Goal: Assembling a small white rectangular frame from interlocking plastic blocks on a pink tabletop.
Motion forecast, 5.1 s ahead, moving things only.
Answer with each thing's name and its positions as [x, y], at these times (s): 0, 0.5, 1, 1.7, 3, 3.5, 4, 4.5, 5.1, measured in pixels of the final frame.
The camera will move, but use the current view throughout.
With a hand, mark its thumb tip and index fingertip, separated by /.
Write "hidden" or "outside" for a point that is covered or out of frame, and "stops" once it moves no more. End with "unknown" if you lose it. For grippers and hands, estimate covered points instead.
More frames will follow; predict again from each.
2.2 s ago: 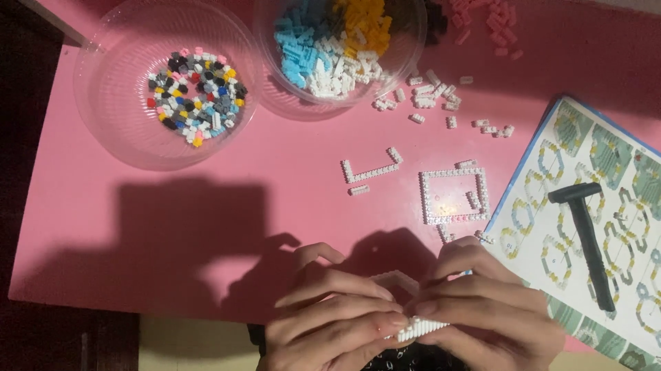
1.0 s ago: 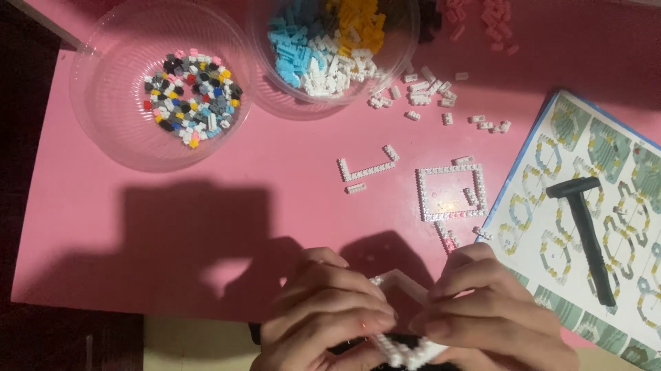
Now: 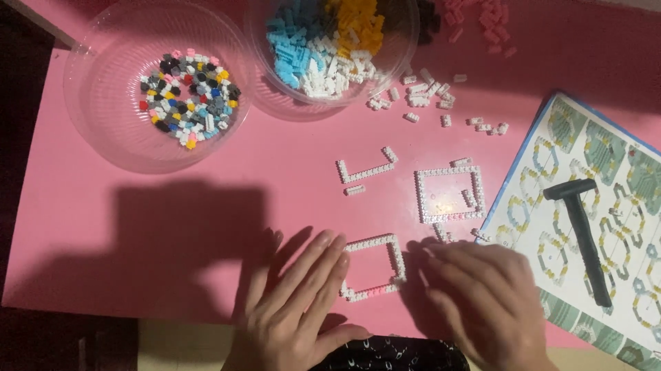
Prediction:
white rectangular block frame with pink section: [372, 268] [371, 266] [372, 275] [378, 276] [352, 259] [357, 264] [354, 261] stops
small white brick: [411, 117] [411, 117] [411, 117] [411, 117] [430, 220] [406, 292] [406, 293] [370, 289] [367, 287]
left hand: [379, 331]/[350, 257] [368, 315]/[348, 250] [373, 309]/[343, 279] [389, 311]/[383, 243] [387, 293]/[326, 220] [369, 295]/[321, 222] [369, 287]/[323, 223] [368, 287]/[319, 220] [367, 285]/[314, 218]
right hand: [426, 294]/[434, 264] [377, 327]/[392, 243] [454, 297]/[455, 292] [458, 282]/[463, 282] [441, 223]/[444, 224] [405, 311]/[402, 283] [415, 311]/[408, 281] [377, 303]/[372, 283] [366, 301]/[372, 282]

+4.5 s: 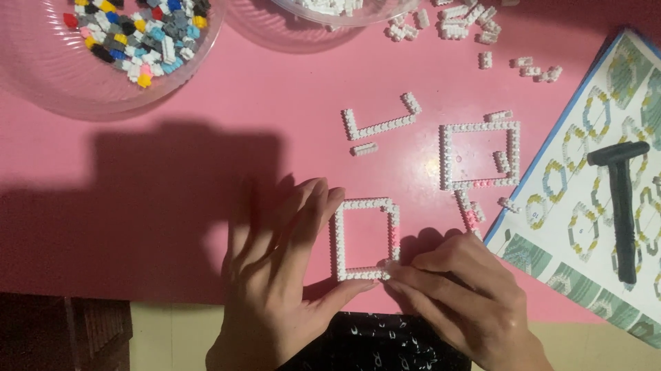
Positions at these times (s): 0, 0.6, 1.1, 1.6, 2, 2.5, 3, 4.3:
white rectangular block frame with pink section: [367, 239] [365, 237] [366, 237] [367, 236] [365, 235] [367, 238] [375, 240] [397, 263]
small white brick: [485, 60] [485, 60] [485, 60] [485, 60] [485, 60] [485, 60] [485, 60] [446, 198]
left hand: [382, 271]/[326, 192] [382, 269]/[319, 189] [381, 269]/[324, 188] [386, 272]/[321, 188] [383, 268]/[325, 188] [380, 262]/[322, 188] [388, 275]/[332, 190] [413, 297]/[367, 205]
right hand: [393, 291]/[388, 267] [379, 286]/[387, 266] [392, 286]/[387, 263] [386, 283]/[386, 263] [384, 282]/[385, 259] [397, 297]/[404, 281] [466, 235]/[456, 224] [453, 196]/[465, 198]

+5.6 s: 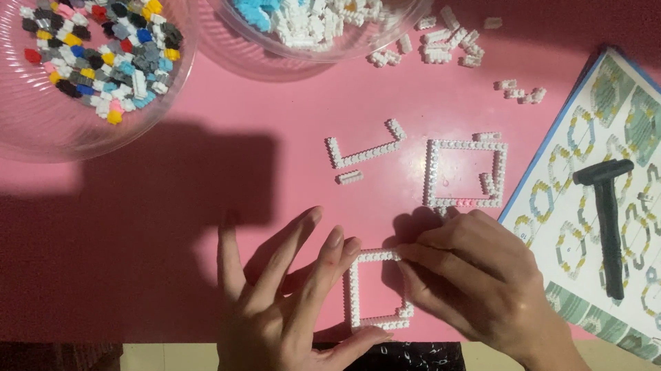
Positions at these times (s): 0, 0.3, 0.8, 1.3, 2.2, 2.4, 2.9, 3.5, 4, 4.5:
right hand: [392, 273]/[402, 249] [390, 271]/[400, 250] [399, 276]/[401, 249] [402, 262]/[403, 251] [388, 260]/[392, 246] [387, 257]/[392, 245] [390, 262]/[394, 246] [384, 266]/[388, 244] [402, 259]/[406, 250] [376, 272]/[382, 250]

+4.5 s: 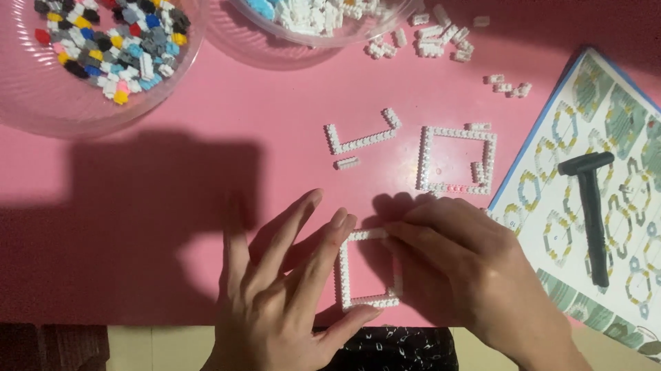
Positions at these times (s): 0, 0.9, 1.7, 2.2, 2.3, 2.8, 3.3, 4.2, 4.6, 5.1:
white rectangular block frame with pink section: [371, 269] [368, 261] [368, 261] [367, 261] [367, 262] [367, 260] [371, 262] [388, 310] [371, 291] [369, 277]
small white brick: hidden hidden hidden hidden hidden [451, 231] [422, 241] [424, 241] [424, 242] [401, 250]
left hand: [391, 298]/[345, 216] [390, 289]/[342, 210] [388, 291]/[343, 209] [387, 290]/[340, 210] [388, 288]/[339, 209] [386, 293]/[339, 213] [390, 291]/[342, 216] [348, 336]/[369, 311] [361, 273]/[303, 201] [408, 319]/[359, 235]
right hand: [372, 247]/[378, 226] [391, 242]/[391, 223] [382, 232]/[389, 225] [389, 249]/[388, 218] [389, 252]/[393, 218] [455, 236]/[457, 228] [420, 242]/[429, 232] [425, 331]/[418, 300] [439, 257]/[451, 240] [407, 263]/[405, 241]

